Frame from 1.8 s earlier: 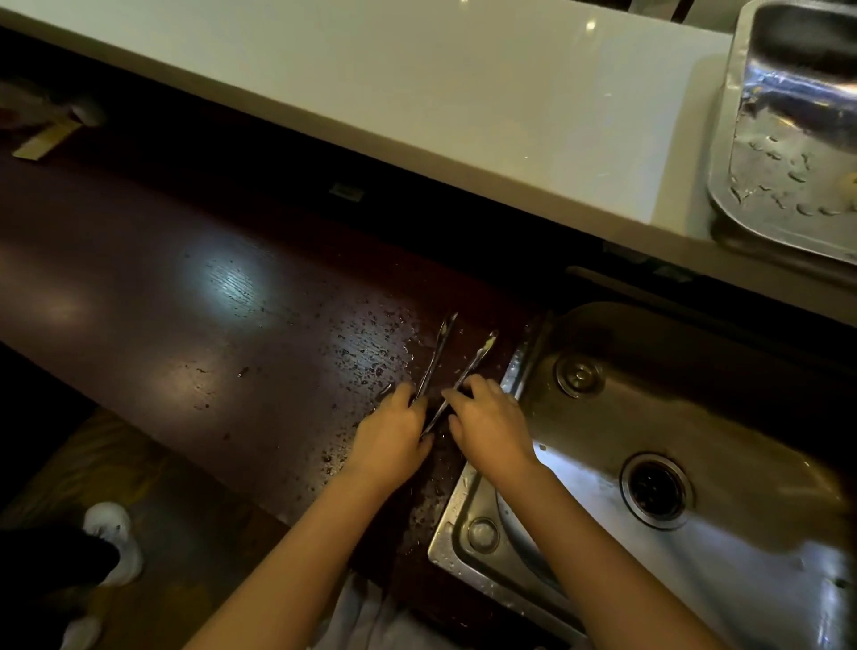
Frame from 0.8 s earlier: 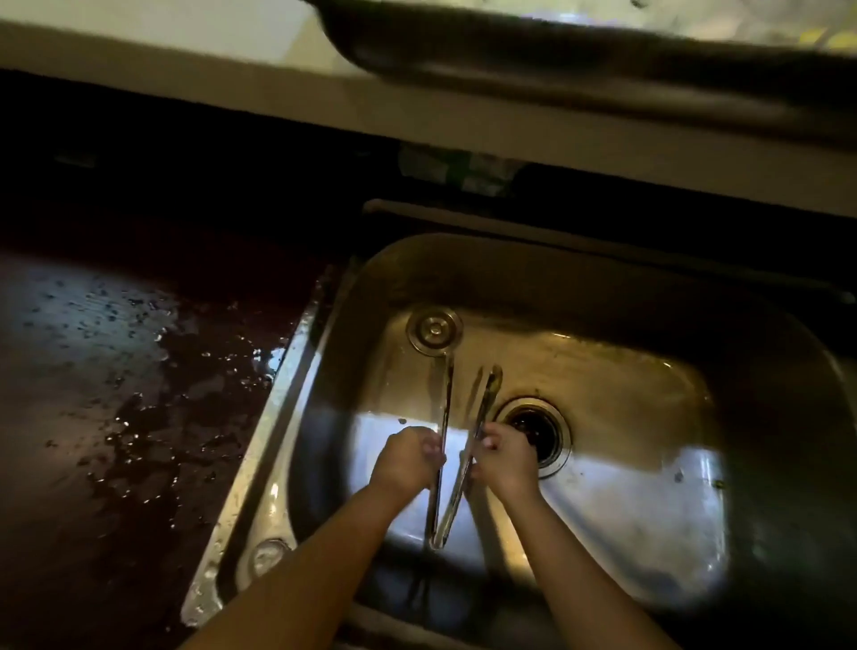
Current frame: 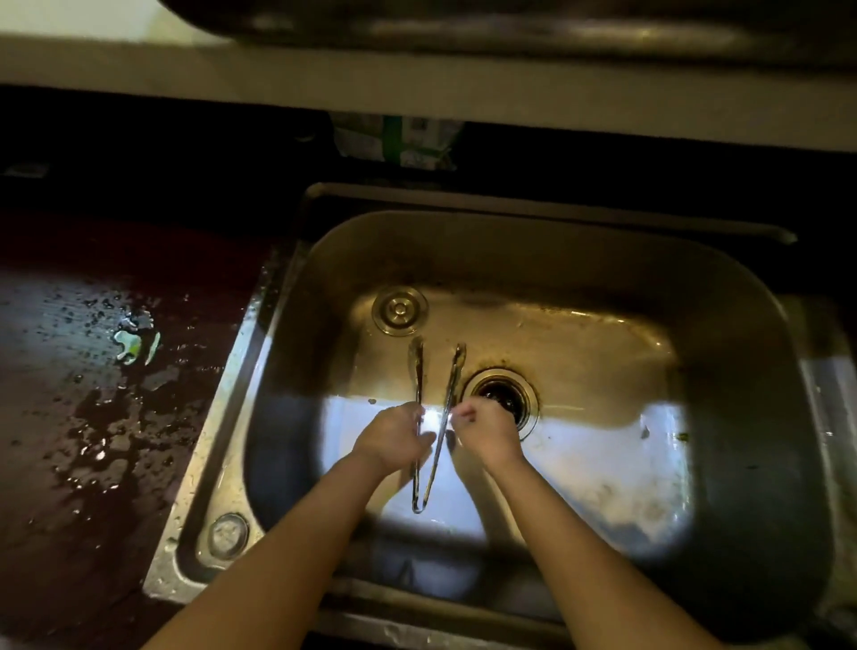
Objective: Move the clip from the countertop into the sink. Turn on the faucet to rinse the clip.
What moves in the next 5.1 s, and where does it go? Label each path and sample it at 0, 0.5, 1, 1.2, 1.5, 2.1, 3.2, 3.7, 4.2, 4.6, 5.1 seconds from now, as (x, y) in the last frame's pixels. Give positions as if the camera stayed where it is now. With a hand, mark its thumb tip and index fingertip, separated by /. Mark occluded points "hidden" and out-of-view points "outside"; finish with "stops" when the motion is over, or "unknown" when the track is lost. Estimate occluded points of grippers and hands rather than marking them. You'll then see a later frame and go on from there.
metal tongs (clip): (433, 426) (437, 428) (437, 428) (437, 428) (437, 428) (437, 428) (481, 429) (560, 433) (580, 448) (565, 454) (559, 461)
left hand: (433, 432)/(425, 414) (603, 533)/(595, 478) (667, 603)/(650, 533) (663, 601)/(648, 532) (661, 599)/(646, 529) (474, 449)/(470, 428) (462, 462)/(463, 416) (547, 477)/(553, 460) (555, 470)/(560, 457) (533, 468)/(531, 459) (529, 481)/(530, 470)
right hand: (459, 417)/(448, 416) (688, 550)/(680, 507) outside outside (824, 620)/outside (510, 431)/(510, 404) (491, 411)/(500, 404) (565, 426)/(567, 430) (611, 484)/(643, 433) (576, 501)/(556, 444) (633, 455)/(625, 409)

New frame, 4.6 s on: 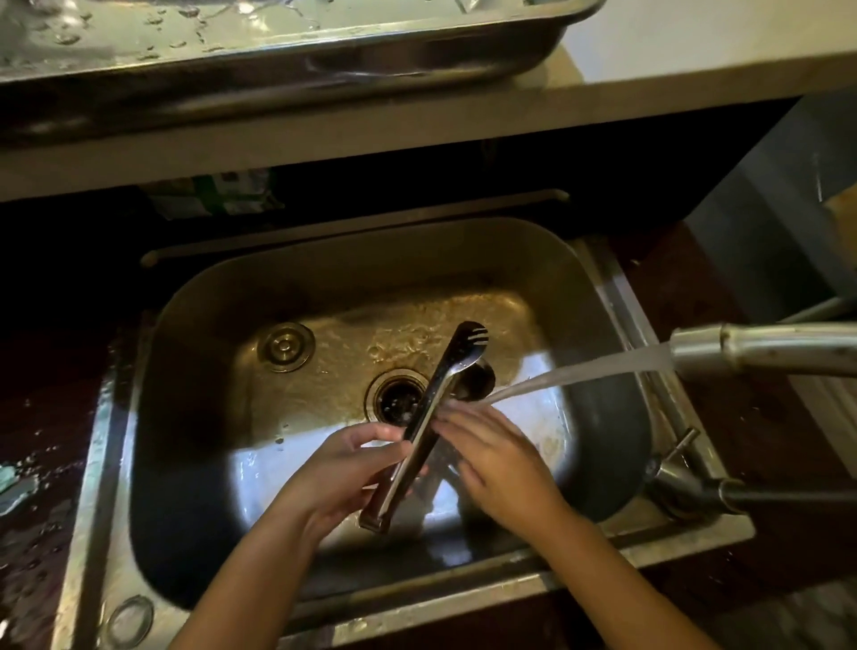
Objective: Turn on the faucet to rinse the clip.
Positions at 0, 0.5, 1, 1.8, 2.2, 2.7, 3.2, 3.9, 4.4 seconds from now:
metal tongs (clip): (428, 422) (435, 431) (474, 394) (457, 424) (480, 430) (464, 422) (454, 428) (457, 407) (460, 441)
left hand: (409, 445)/(407, 438) (412, 457)/(413, 448) (453, 422)/(457, 417) (438, 440)/(457, 436) (470, 467)/(471, 460) (440, 456)/(452, 458) (428, 457)/(439, 466) (437, 439)/(445, 448) (454, 461)/(462, 455)
right hand: (460, 460)/(429, 417) (499, 404)/(484, 368) (472, 493)/(431, 472) (476, 405)/(470, 402) (495, 398)/(495, 401) (547, 425)/(529, 384) (495, 437)/(474, 398) (463, 534)/(412, 501) (456, 409)/(454, 404)

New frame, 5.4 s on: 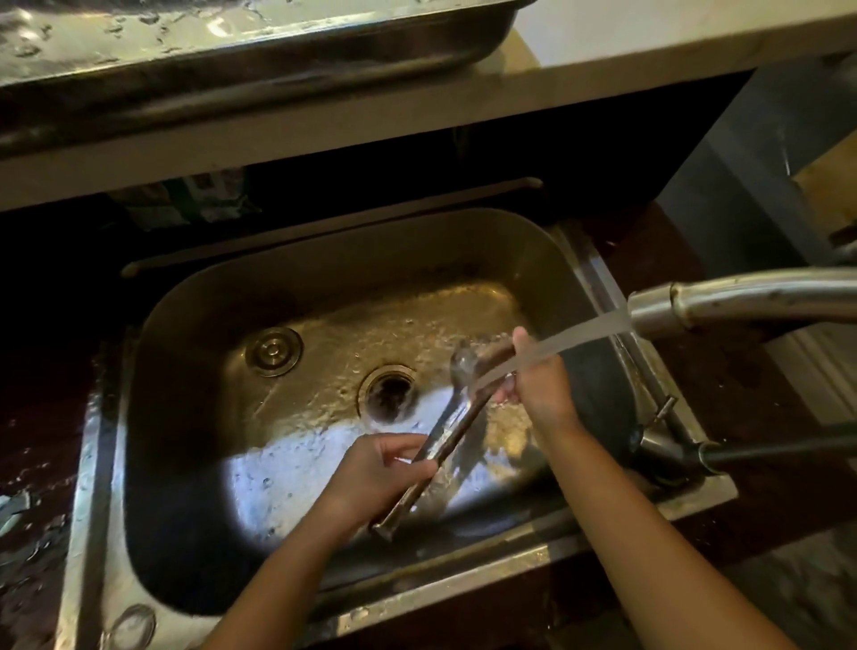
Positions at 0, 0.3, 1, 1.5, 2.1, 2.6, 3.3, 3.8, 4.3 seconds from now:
metal tongs (clip): (449, 429) (450, 407) (441, 443) (449, 429) (455, 423) (460, 380) (465, 405) (479, 376) (484, 386)
left hand: (434, 463)/(441, 439) (413, 464)/(417, 419) (445, 449)/(454, 441) (460, 430)/(466, 427) (462, 416)/(470, 421) (448, 430)/(449, 422) (464, 394)/(473, 404) (450, 435)/(462, 433) (475, 430)/(490, 429)
right hand: (514, 337)/(502, 359) (477, 344)/(485, 362) (462, 359)/(484, 357) (484, 353)/(481, 355) (497, 349)/(499, 345) (476, 345)/(480, 360) (458, 381)/(460, 371) (488, 352)/(475, 347) (490, 345)/(480, 345)

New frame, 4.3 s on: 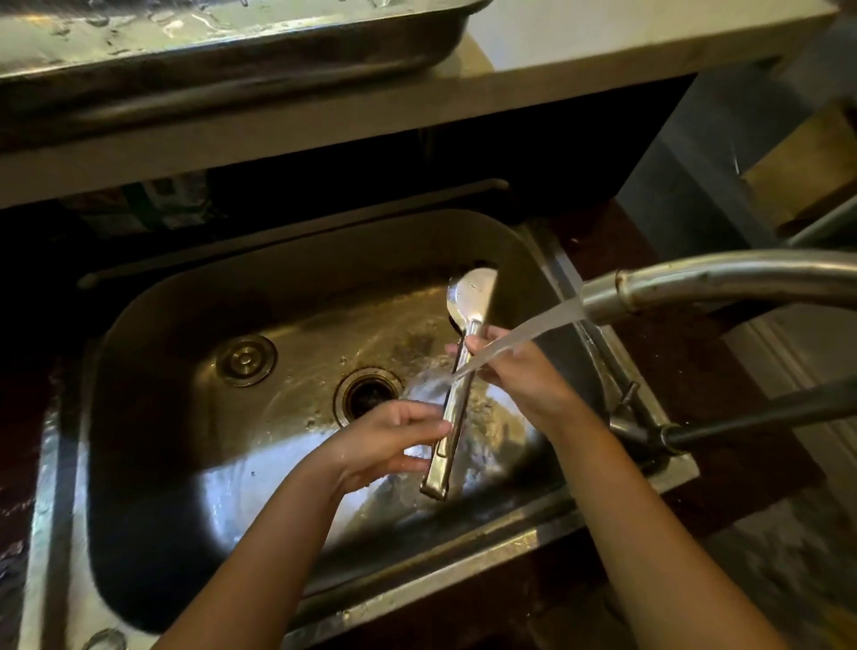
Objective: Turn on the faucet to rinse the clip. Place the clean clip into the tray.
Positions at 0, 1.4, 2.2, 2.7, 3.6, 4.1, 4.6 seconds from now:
metal tongs (clip): (458, 383) (434, 326) (315, 407) (257, 481) hidden hidden outside
metal faucet lever: (628, 397) (634, 423) (639, 440) hidden hidden hidden hidden
left hand: (451, 427)/(466, 425) (452, 347)/(455, 353) (301, 417)/(329, 422) (257, 460)/(267, 472) unknown
right hand: (463, 342)/(453, 343) (545, 474)/(572, 415) (322, 390)/(326, 400) (277, 452)/(283, 471) unknown

